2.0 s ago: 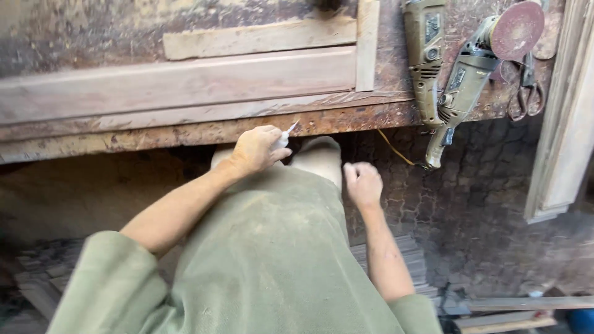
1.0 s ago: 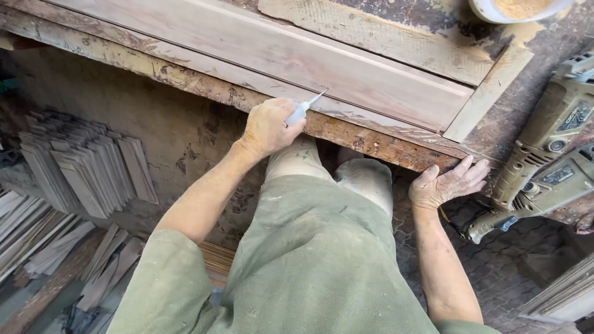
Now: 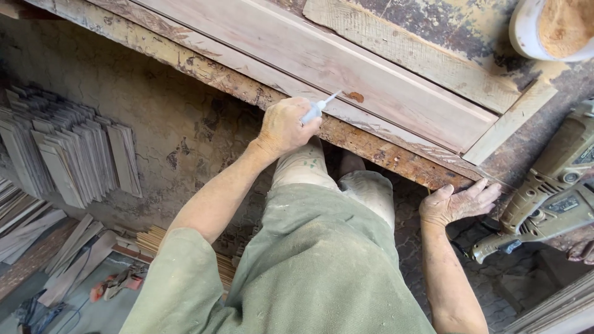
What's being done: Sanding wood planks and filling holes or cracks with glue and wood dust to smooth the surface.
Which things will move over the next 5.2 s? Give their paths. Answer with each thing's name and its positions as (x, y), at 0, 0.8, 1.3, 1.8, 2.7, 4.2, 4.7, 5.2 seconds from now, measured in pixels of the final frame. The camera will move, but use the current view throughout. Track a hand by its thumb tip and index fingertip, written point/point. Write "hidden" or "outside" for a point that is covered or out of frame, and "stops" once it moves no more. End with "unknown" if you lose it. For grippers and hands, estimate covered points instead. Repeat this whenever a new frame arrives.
small white glue bottle with thin nozzle: (313, 111) (302, 100) (259, 87) (295, 107) (337, 135) (449, 222) (399, 168) (450, 160)
round hand sanding pad: hidden hidden hidden hidden hidden outside (561, 212) (523, 188)
left hand: (315, 116)/(306, 119) (303, 103)/(301, 109) (262, 88)/(256, 104) (305, 112)/(288, 115) (337, 159)/(345, 127) (452, 232)/(454, 223) (410, 181)/(401, 170) (447, 173)/(441, 163)
right hand: (449, 185)/(485, 179) (449, 184)/(486, 178) (450, 184)/(486, 177) (451, 183)/(487, 173) outside outside (555, 210)/(562, 201) (510, 187)/(523, 176)

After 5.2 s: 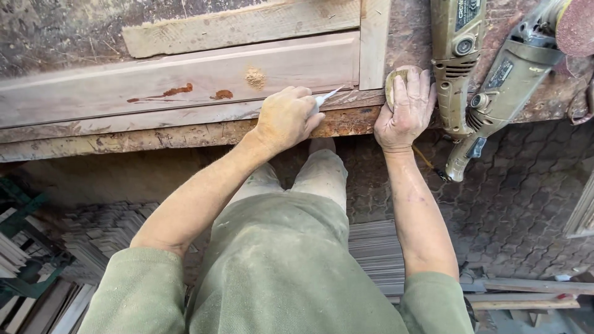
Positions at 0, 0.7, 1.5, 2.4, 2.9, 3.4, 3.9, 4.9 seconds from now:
small white glue bottle with thin nozzle: (315, 103) (317, 100) (287, 103) (271, 113) (300, 109) (307, 116) (55, 104) (59, 107)
round hand sanding pad: (404, 86) (400, 86) (403, 88) (402, 88) (401, 89) (401, 88) (281, 95) (164, 117)
left hand: (321, 116)/(309, 111) (319, 113)/(308, 109) (290, 118)/(280, 112) (278, 123)/(267, 120) (307, 120)/(293, 117) (314, 129)/(307, 115) (69, 101)/(75, 110) (68, 114)/(62, 98)
right hand: (390, 93)/(393, 76) (387, 93)/(392, 76) (388, 94)/(393, 77) (387, 95)/(392, 76) (386, 96)/(391, 78) (385, 94)/(390, 76) (274, 102)/(259, 87) (164, 118)/(145, 118)

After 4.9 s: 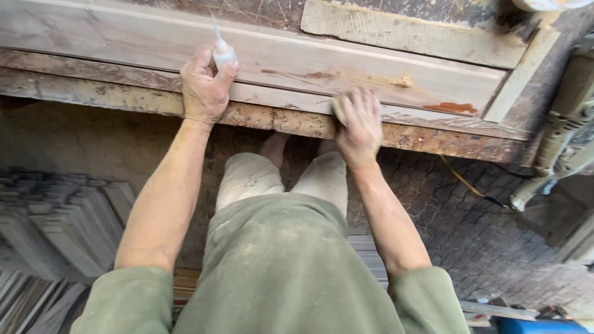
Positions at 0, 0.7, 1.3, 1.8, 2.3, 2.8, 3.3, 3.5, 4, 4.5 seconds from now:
small white glue bottle with thin nozzle: (224, 56) (230, 54) (248, 60) (244, 58) (248, 60) (248, 60) (248, 60) (248, 60) (249, 57) (238, 61)
round hand sanding pad: (351, 107) (420, 104) (474, 116) (409, 91) (492, 104) (457, 112) (453, 123) (487, 117) (474, 123) (283, 87)
left hand: (234, 67)/(229, 47) (242, 64)/(238, 49) (259, 65)/(256, 52) (258, 63)/(251, 50) (256, 66)/(253, 53) (258, 67)/(256, 54) (259, 67)/(258, 56) (259, 67)/(255, 55) (259, 67)/(255, 54) (248, 71)/(243, 55)
right hand: (341, 106)/(333, 102) (405, 101)/(402, 97) (467, 122)/(473, 106) (395, 99)/(397, 94) (472, 112)/(476, 99) (448, 122)/(461, 102) (460, 119)/(451, 119) (468, 120)/(471, 107) (462, 121)/(458, 108) (287, 102)/(275, 81)

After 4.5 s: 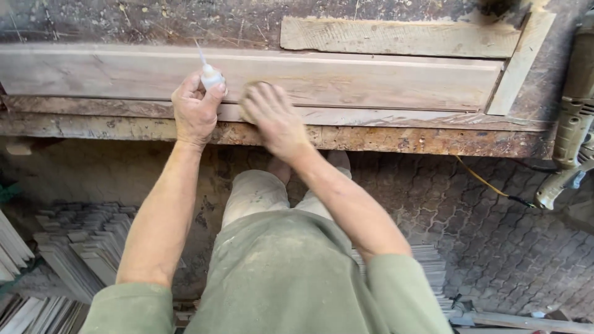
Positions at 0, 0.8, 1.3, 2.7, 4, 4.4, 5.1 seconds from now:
small white glue bottle with thin nozzle: (213, 79) (201, 119) (269, 134) (333, 139) (237, 158) (253, 156) (328, 152)
round hand sanding pad: (259, 100) (345, 80) (469, 82) (469, 84) (359, 104) (301, 120) (437, 112)
left hand: (223, 87)/(218, 73) (212, 122)/(208, 116) (276, 134)/(267, 148) (341, 142)/(331, 150) (248, 163)/(243, 158) (261, 159)/(257, 152) (338, 160)/(331, 149)
right hand: (264, 114)/(250, 95) (342, 80)/(322, 69) (449, 95)/(462, 70) (448, 98)/(462, 73) (351, 106)/(328, 103) (308, 125)/(294, 111) (432, 117)/(417, 96)

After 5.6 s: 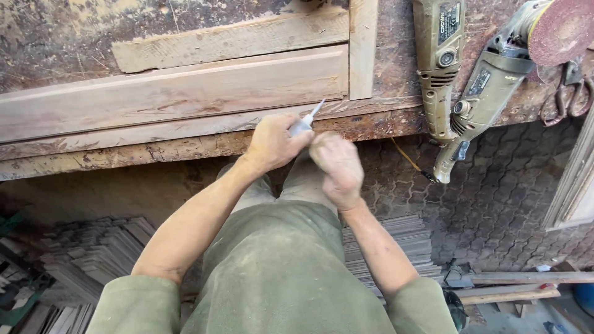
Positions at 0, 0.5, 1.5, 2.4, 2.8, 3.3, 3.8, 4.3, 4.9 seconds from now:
small white glue bottle with thin nozzle: (301, 127) (328, 124) (318, 122) (121, 193) (2, 167) outside outside outside outside
round hand sanding pad: (327, 148) (405, 103) (404, 97) (192, 140) (36, 133) (24, 117) (16, 116) stops
left hand: (310, 135)/(299, 132) (340, 130)/(325, 133) (331, 127)/(318, 135) (121, 195)/(131, 191) (7, 166)/(18, 178) outside outside outside outside
right hand: (329, 154)/(306, 145) (394, 111)/(394, 93) (392, 107)/(394, 88) (225, 135)/(203, 116) (85, 133)/(59, 112) (75, 121)/(54, 93) (70, 123)/(48, 95) stops

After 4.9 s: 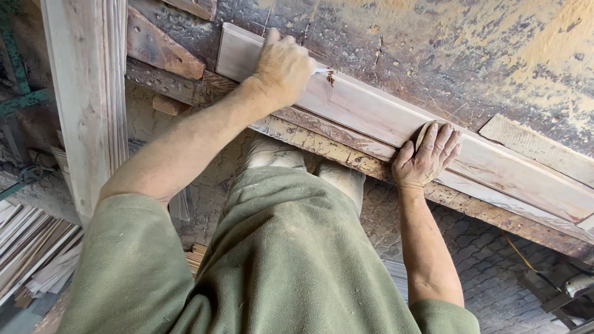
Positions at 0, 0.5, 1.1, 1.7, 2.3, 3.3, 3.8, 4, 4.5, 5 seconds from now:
small white glue bottle with thin nozzle: (314, 70) (306, 91) (267, 105) (272, 114) (268, 113) (337, 194) (294, 159) (269, 135) (257, 52) (264, 47)
round hand sanding pad: (433, 138) (433, 142) (429, 148) (424, 157) (430, 175) (439, 187) (439, 187) (451, 180) (437, 155) (415, 130)
left hand: (301, 68)/(297, 75) (294, 91)/(293, 99) (274, 112)/(268, 113) (276, 119)/(273, 118) (278, 121)/(268, 121) (346, 202)/(337, 190) (310, 164)/(296, 168) (282, 141)/(265, 147) (266, 59)/(259, 60) (273, 58)/(267, 59)
right hand: (411, 143)/(433, 123) (409, 143)/(433, 125) (409, 146)/(433, 127) (416, 151)/(422, 132) (402, 174)/(427, 156) outside (376, 144)/(382, 134) (404, 168)/(429, 152) (425, 148)/(419, 142) (389, 121)/(388, 111)

